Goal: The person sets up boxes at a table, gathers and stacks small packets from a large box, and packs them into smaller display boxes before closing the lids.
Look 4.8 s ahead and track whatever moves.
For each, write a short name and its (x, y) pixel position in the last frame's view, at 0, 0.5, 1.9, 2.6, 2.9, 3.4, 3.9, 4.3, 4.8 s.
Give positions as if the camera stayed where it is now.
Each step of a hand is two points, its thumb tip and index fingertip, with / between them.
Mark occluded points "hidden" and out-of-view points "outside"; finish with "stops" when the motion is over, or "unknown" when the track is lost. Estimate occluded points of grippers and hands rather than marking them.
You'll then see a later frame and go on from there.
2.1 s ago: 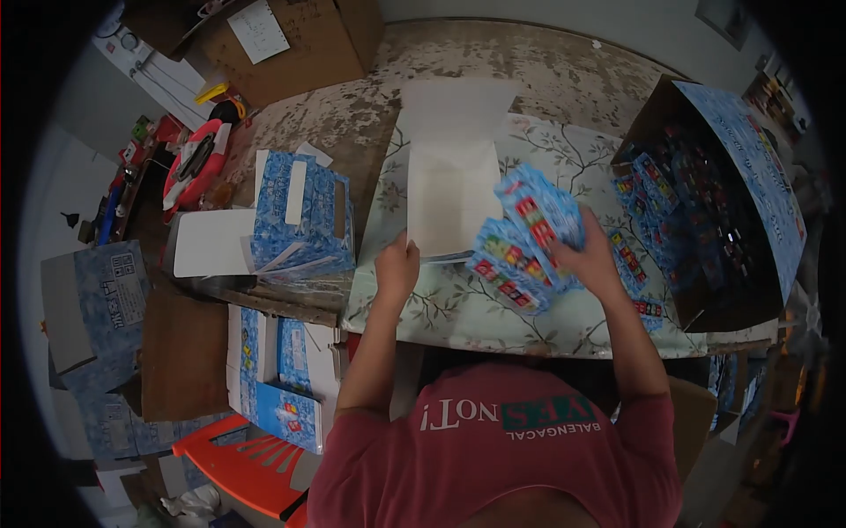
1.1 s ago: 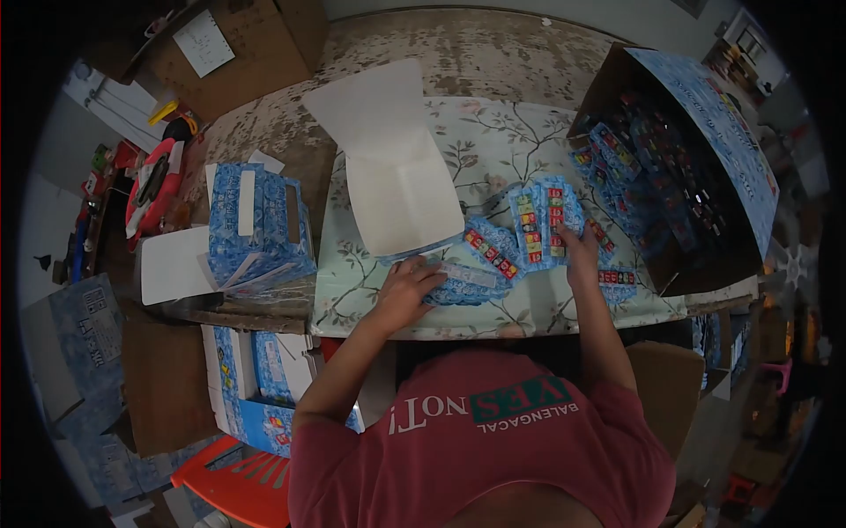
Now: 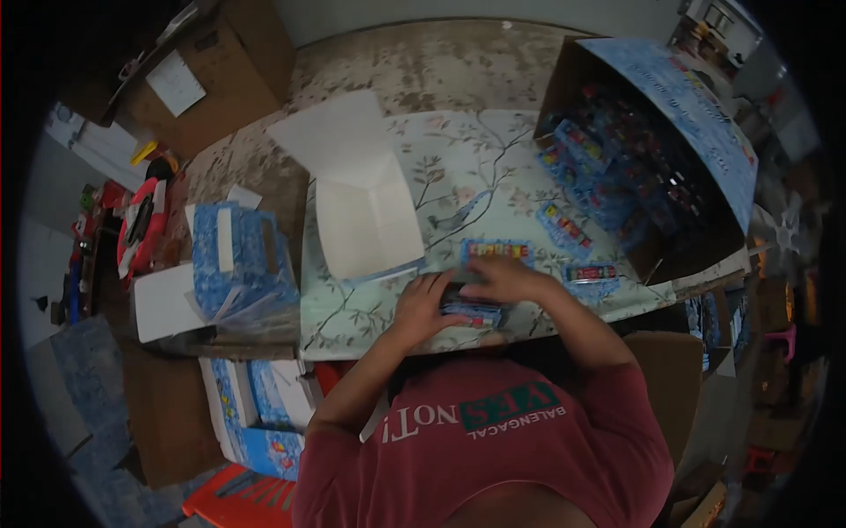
stack of blue candy packets: (471, 305) (457, 277) (380, 246) stops
stack of blue candy packets: hidden hidden hidden (570, 196) (503, 262) (488, 279) (491, 264) (476, 274) (480, 299)
left hand: (460, 322)/(448, 272) (444, 306)/(427, 268) (321, 246)/(321, 237) (455, 262)/(457, 249) (492, 277)/(484, 246) (490, 329)/(481, 278) (478, 286)/(473, 245) (460, 318)/(461, 306) (454, 319)/(448, 301)
right hand: (469, 299)/(473, 276) (474, 302)/(472, 261) (513, 194)/(519, 172) (585, 218)/(579, 194) (548, 287)/(527, 273) (510, 207)/(516, 203) (517, 212)/(520, 212) (466, 233)/(468, 223) (499, 264)/(494, 249)

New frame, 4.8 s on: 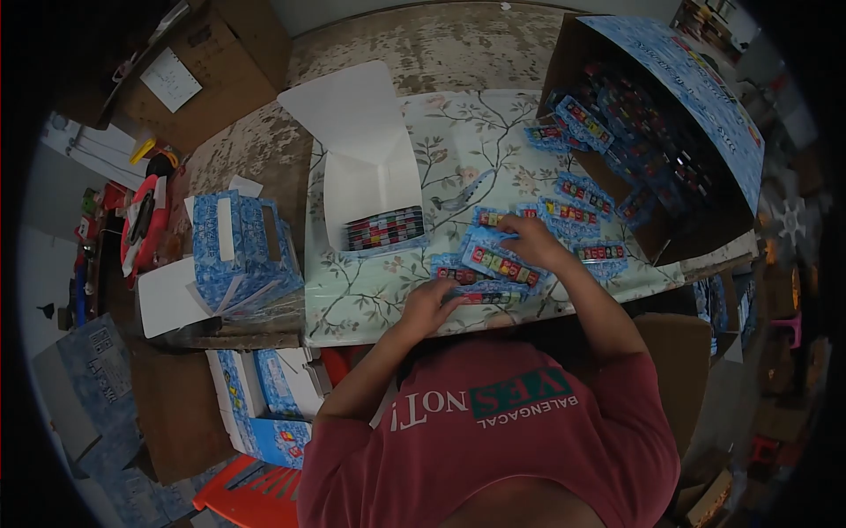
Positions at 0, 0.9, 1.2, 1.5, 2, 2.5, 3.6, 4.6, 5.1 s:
stack of blue candy packets: (486, 280) (493, 290) (508, 286) (509, 287) (507, 282) (500, 285) (362, 194) (385, 195) (385, 195)
stack of blue candy packets: hidden hidden hidden hidden hidden hidden hidden (576, 126) (549, 176)
left hand: (460, 301)/(454, 283) (470, 308)/(466, 268) (486, 305)/(481, 257) (490, 309)/(485, 259) (484, 309)/(485, 260) (477, 308)/(463, 250) (332, 228)/(334, 219) (422, 251)/(414, 225) (477, 248)/(473, 222)
right hand: (504, 244)/(500, 228) (498, 266)/(500, 256) (525, 236)/(533, 226) (482, 220)/(493, 206) (486, 242)/(488, 214) (523, 285)/(519, 261) (377, 209)/(384, 170) (573, 131)/(573, 139) (556, 187)/(558, 182)

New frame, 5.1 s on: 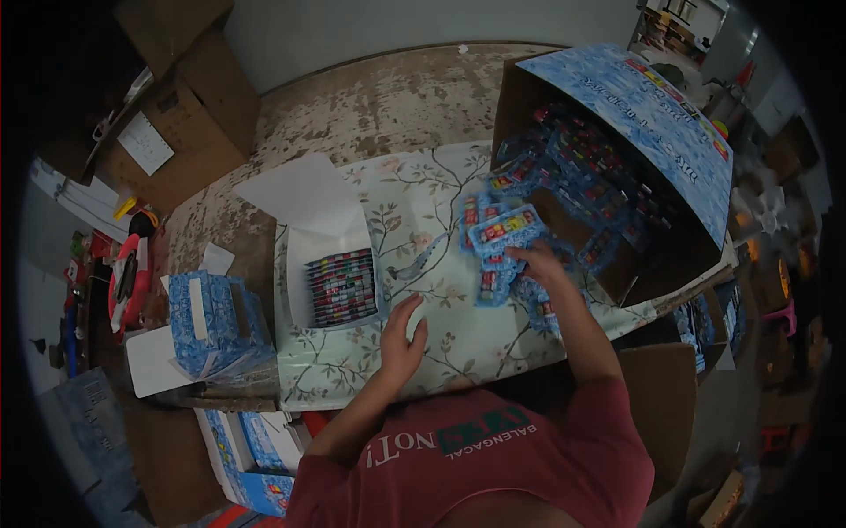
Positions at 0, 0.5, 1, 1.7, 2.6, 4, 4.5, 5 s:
stack of blue candy packets: (502, 234) (450, 308) (454, 333) (460, 333) (438, 266) (448, 321) stops
left hand: (424, 323)/(418, 298) (439, 331)/(416, 295) (440, 355)/(418, 310) (441, 354)/(435, 331) (421, 286)/(413, 285) (424, 343)/(416, 308) (439, 344)/(429, 308) (435, 347)/(402, 308)
right hand: (508, 246)/(513, 238) (477, 307)/(471, 280) (498, 302)/(496, 293) (476, 343)/(475, 314) (486, 324)/(496, 295) (510, 268)/(525, 252) (480, 276)/(491, 250) (467, 317)/(470, 299)

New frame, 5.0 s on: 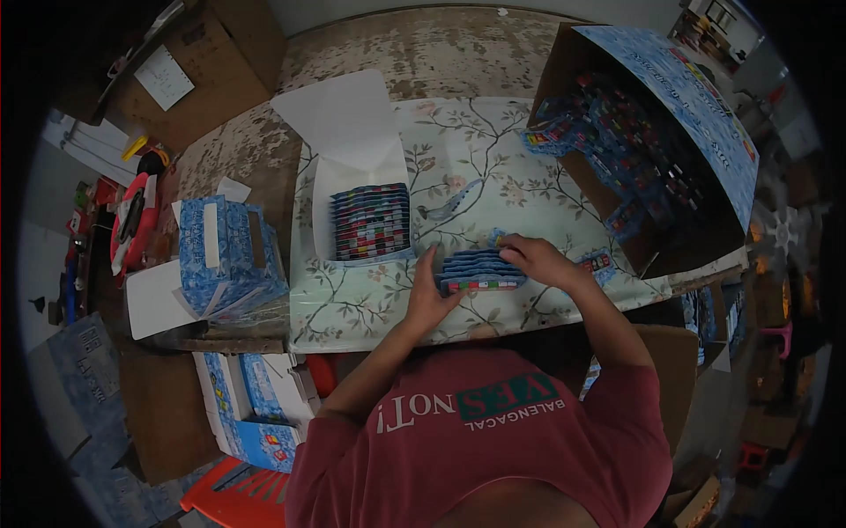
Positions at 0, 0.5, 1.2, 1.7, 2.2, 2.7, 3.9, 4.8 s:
blue display box with white interior: (361, 199) (361, 199) (365, 200) (417, 234) (424, 238) (424, 237) (413, 230) (412, 231)
stack of blue candy packets: (481, 269) (446, 196) (358, 171) hidden hidden hidden hidden hidden
blue candy packet: (594, 267) (594, 267) (594, 267) (594, 267) (594, 267) (561, 259) hidden hidden
left hand: (463, 291)/(435, 247) (382, 247)/(363, 220) (326, 219)/(322, 230) (368, 262)/(361, 275) (421, 255)/(411, 233) (449, 255)/(425, 206) (380, 191)/(365, 188) (393, 259)/(377, 235)
right hand: (502, 262)/(506, 244) (459, 234)/(465, 189) (406, 200)/(422, 207) (465, 231)/(480, 240) (431, 194)/(429, 191) (578, 250)/(581, 249) (443, 188)/(452, 176) (508, 222)/(525, 200)

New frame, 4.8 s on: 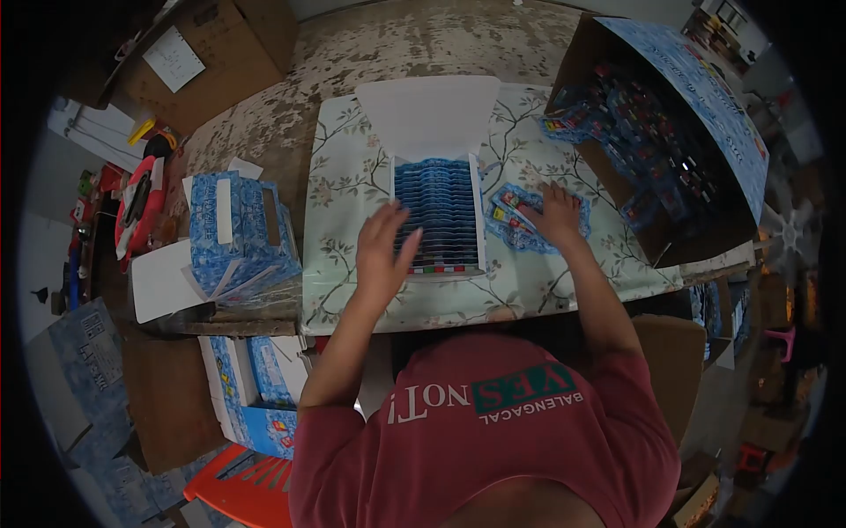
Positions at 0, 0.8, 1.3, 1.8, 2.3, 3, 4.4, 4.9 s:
blue display box with white interior: (436, 210) (436, 210) (436, 210) (437, 211) (434, 220) (436, 221) (421, 104) (421, 104)
blue display box with white interior: (241, 227) (241, 227) (241, 227) (241, 227) (241, 227) (241, 227) (266, 144) (386, 200)
left hand: (416, 236)/(400, 211) (420, 313)/(419, 290) (391, 259)/(377, 233) (401, 168)/(400, 152) (398, 243)/(407, 226) (413, 286)/(421, 263) (274, 201)/(259, 170) (412, 265)/(417, 255)
right hand: (528, 205)/(545, 183) (450, 267)/(445, 259) (481, 210)/(490, 184) (475, 162)/(470, 149) (470, 267)/(462, 233) (465, 283)/(457, 264) (606, 146)/(604, 145) (626, 109)/(618, 107)

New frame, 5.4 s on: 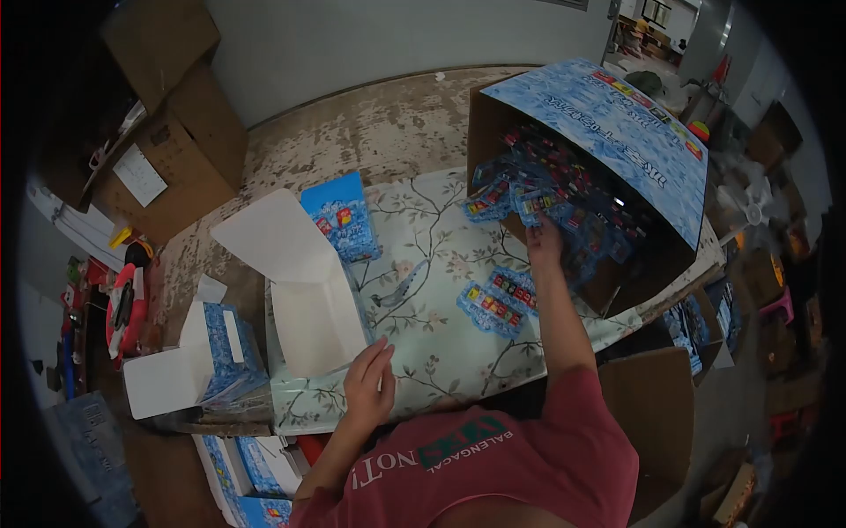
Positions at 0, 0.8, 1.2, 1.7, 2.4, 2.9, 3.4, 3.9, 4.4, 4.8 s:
stack of blue candy packets: (535, 205) (453, 336) (476, 359) (476, 345) (475, 360) (473, 362) (491, 343) (489, 344) (481, 345) (486, 363)
left hand: (386, 367)/(389, 346) (439, 354)/(421, 310) (456, 367)/(456, 335) (460, 363)/(459, 320) (457, 374)/(458, 344) (457, 375)/(458, 343) (474, 363)/(477, 317) (479, 361)/(479, 312) (473, 363)/(474, 314) (468, 389)/(476, 353)
right hand: (544, 212)/(542, 208) (469, 337)/(468, 320) (460, 261)/(478, 239) (504, 314)/(501, 303) (474, 310)/(486, 283) (486, 300)/(486, 293) (498, 310)/(511, 300) (596, 221)/(592, 220) (560, 286)/(564, 278) (514, 323)/(509, 306)

